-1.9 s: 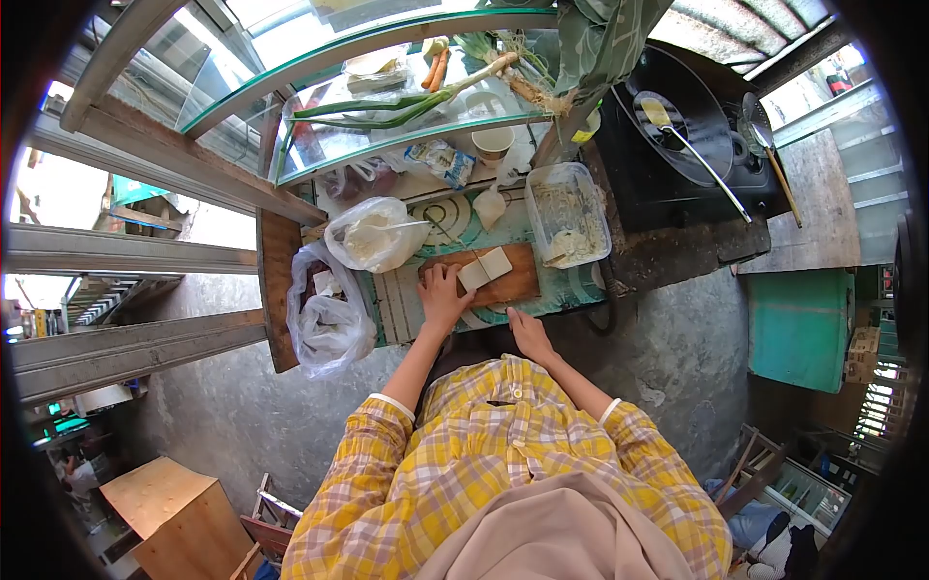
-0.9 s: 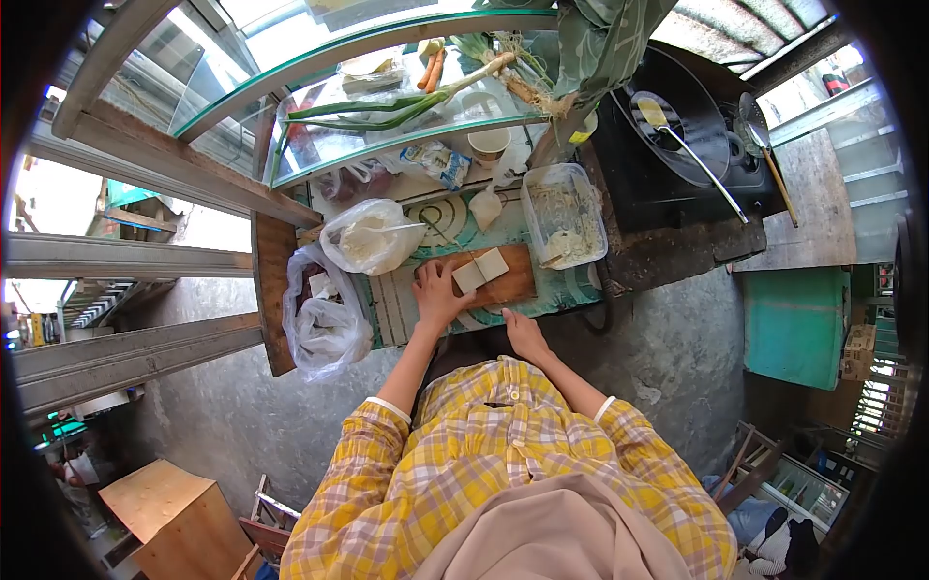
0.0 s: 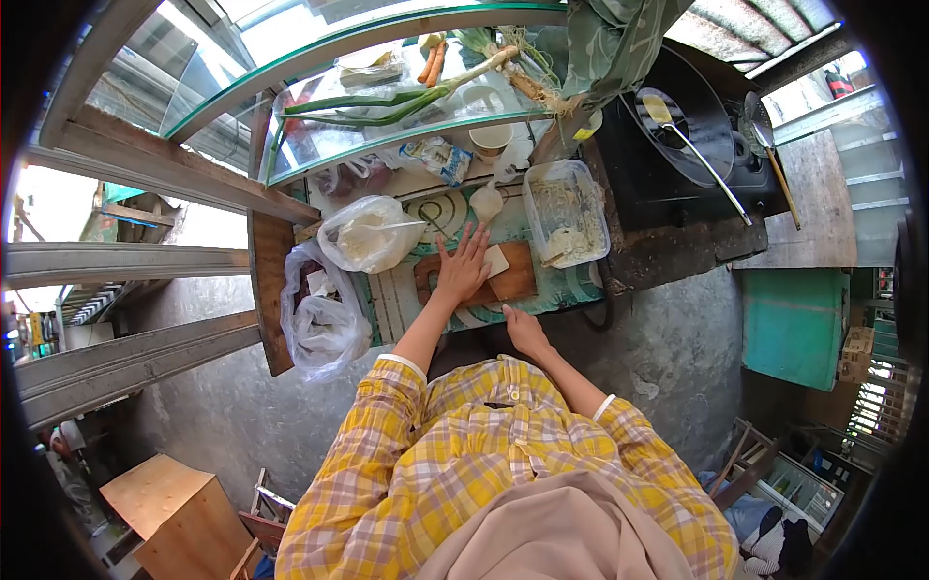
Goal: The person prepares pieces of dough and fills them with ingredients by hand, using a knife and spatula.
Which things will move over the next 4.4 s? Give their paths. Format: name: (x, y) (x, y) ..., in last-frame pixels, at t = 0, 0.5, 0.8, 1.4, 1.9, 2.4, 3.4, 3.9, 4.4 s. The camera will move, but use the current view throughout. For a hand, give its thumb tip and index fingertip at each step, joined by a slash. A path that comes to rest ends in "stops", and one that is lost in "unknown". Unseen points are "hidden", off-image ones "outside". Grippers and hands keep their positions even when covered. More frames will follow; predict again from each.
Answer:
kitchen knife with brown handle: (498, 297) (498, 297) (495, 291) (500, 299) (497, 305) (497, 304) (526, 295) (523, 295) (502, 297)
square white dough piece: hidden hidden (471, 275) (471, 276) (467, 285) (467, 285) (444, 270) (436, 270) hidden
square white dough piece: (496, 260) (496, 260) (496, 260) (496, 260) (496, 260) (496, 260) (496, 260) (493, 264) (478, 273)
left hand: (489, 264)/(487, 232) (489, 265)/(486, 232) (473, 290)/(455, 256) (471, 295)/(457, 267) (467, 305)/(451, 277) (467, 305)/(450, 276) (434, 268)/(429, 257) (479, 274)/(478, 252) (479, 284)/(470, 258)
right hand: (507, 307)/(509, 321) (507, 307)/(509, 321) (507, 307)/(508, 319) (516, 321)/(518, 334) (514, 325)/(517, 341) (514, 325)/(519, 343) (533, 307)/(533, 327) (532, 311)/(534, 331) (518, 317)/(521, 337)

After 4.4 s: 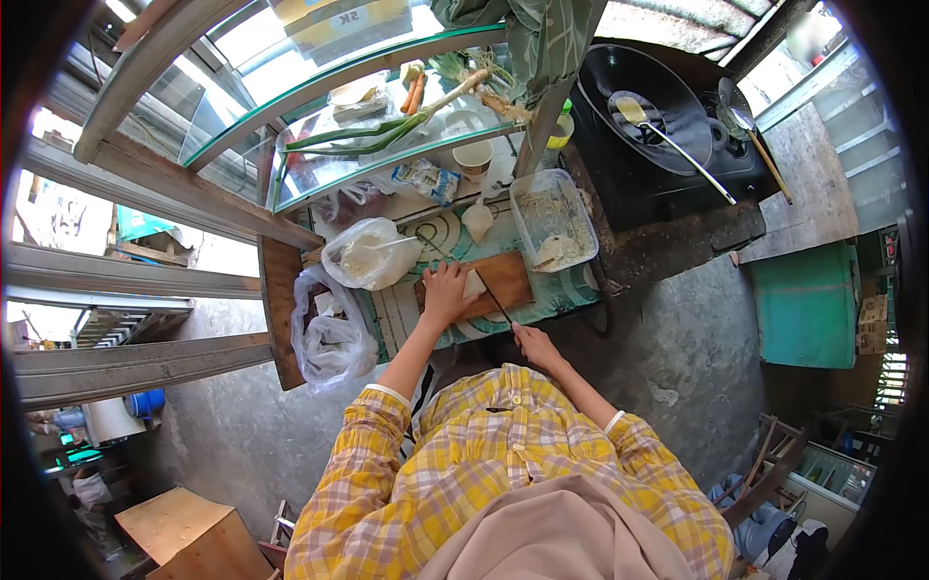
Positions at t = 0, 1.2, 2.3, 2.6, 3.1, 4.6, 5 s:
kitchen knife with brown handle: (499, 306) (500, 300) (486, 274) (468, 254) (467, 250) stops
left hand: (476, 294)/(464, 270) (460, 277)/(456, 262) (450, 299)/(445, 262) (451, 300)/(445, 263) (447, 311)/(437, 278) (454, 320)/(448, 295) (456, 323)/(448, 297)
right hand: (515, 323)/(521, 343) (517, 318)/(523, 336) (507, 299)/(510, 286) (497, 269)/(495, 257) (498, 257)/(489, 248) (472, 284)/(472, 265) (472, 281)/(474, 267)

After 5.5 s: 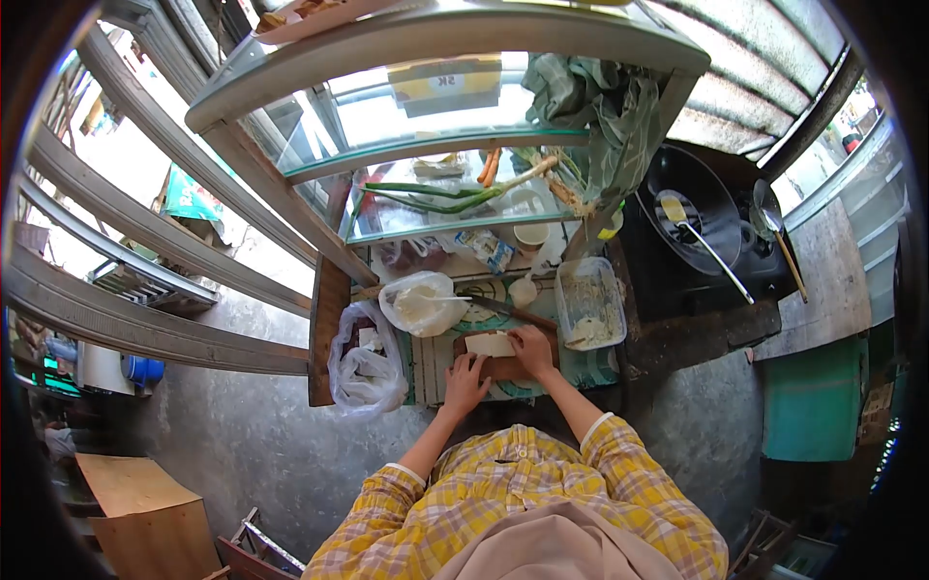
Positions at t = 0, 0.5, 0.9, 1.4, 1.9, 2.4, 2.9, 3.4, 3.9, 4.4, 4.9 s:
left hand: (487, 380)/(484, 356) (493, 365)/(487, 345) (492, 327)/(483, 312) (538, 361)/(540, 325) (492, 326)/(504, 326) (479, 322)/(484, 299) (501, 349)/(498, 336) (471, 357)/(482, 354) (473, 375)/(480, 373) (488, 374)/(495, 372) (485, 376)/(492, 374)
right hand: (511, 338)/(512, 334) (512, 349)/(511, 335) (503, 343)/(499, 329) (507, 305)/(467, 308) (494, 356)/(485, 330) (530, 327)/(515, 329) (542, 346)/(520, 332) (512, 364)/(518, 338) (514, 358)/(515, 331) stops

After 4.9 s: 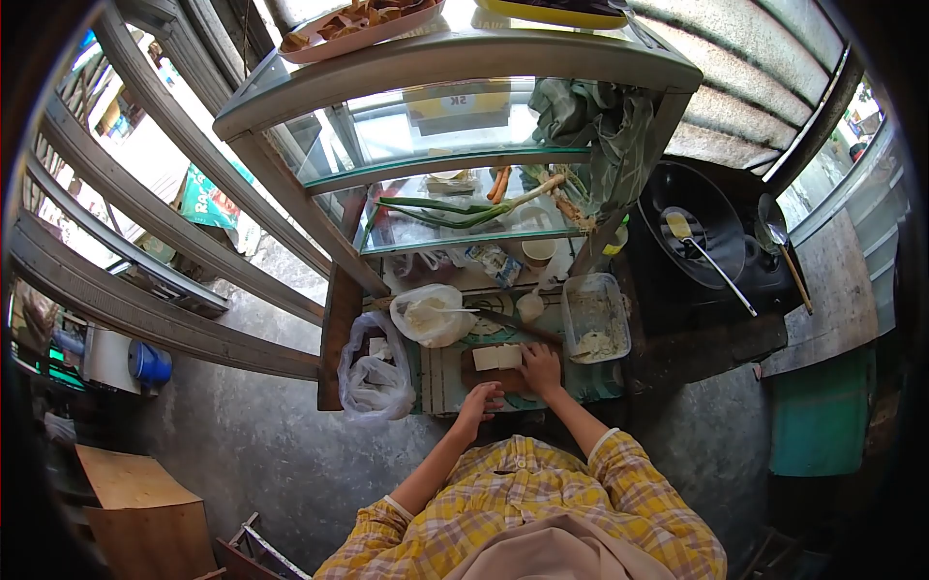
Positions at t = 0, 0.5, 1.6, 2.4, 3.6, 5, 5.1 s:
thin square white dough slice: hidden hidden (522, 362) (540, 369) (521, 387) (507, 396) (505, 397)
left hand: (491, 386)/(498, 384) (492, 382)/(498, 381) (505, 375)/(510, 376) (495, 361)/(497, 370) (511, 381)/(508, 378) (504, 386)/(512, 383) (503, 389)/(510, 385)
right hand: (518, 368)/(522, 345) (519, 365)/(521, 345) (532, 362)/(526, 362) (548, 365)/(545, 367) (527, 380)/(528, 378) (541, 390)/(551, 376) (562, 375)/(572, 361)

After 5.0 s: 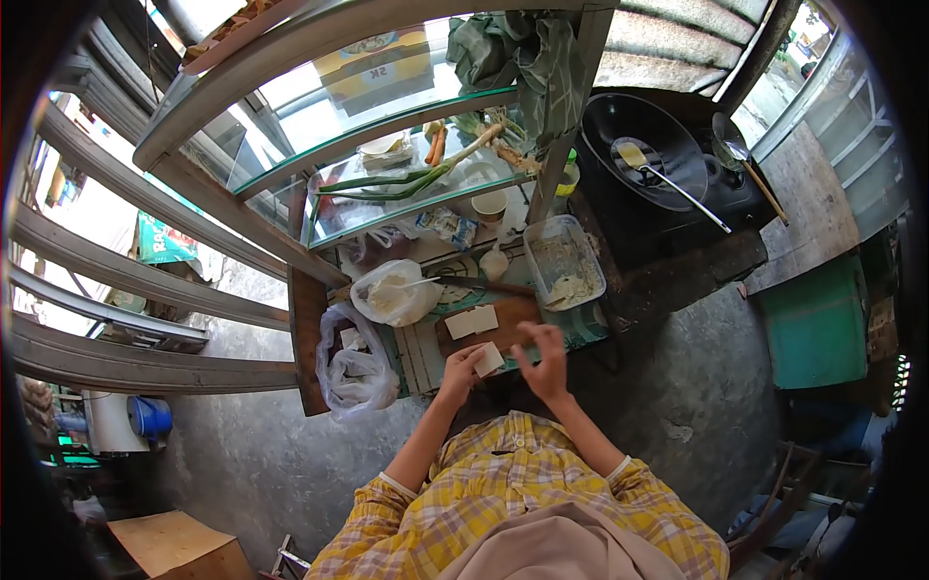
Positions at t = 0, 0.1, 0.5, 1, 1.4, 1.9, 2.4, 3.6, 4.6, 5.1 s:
thin square white dough slice: (488, 360) (486, 361) (492, 373) (485, 371) (511, 352) (537, 339) (545, 327) (547, 344) (471, 350) (479, 332)
small metal spoon: hidden hidden (564, 290) (577, 302) (593, 277) (595, 280) (593, 281) (565, 310) (556, 319) (556, 319)
left hand: (482, 349)/(489, 345) (482, 353)/(488, 347) (495, 370)/(497, 362) (490, 366)/(494, 360) (515, 349)/(518, 341) (538, 338)/(540, 330) (545, 323)/(545, 316) (540, 342)/(537, 335) (460, 368)/(460, 364) (444, 377)/(454, 381)
right hand: (519, 347)/(526, 330) (538, 327)/(546, 310) (571, 279)/(569, 279) (601, 286)/(597, 296) (623, 285)/(617, 285) (632, 284)/(622, 281) (619, 278)/(614, 277) (567, 337)/(565, 322) (479, 340)/(479, 340) (488, 325)/(487, 324)

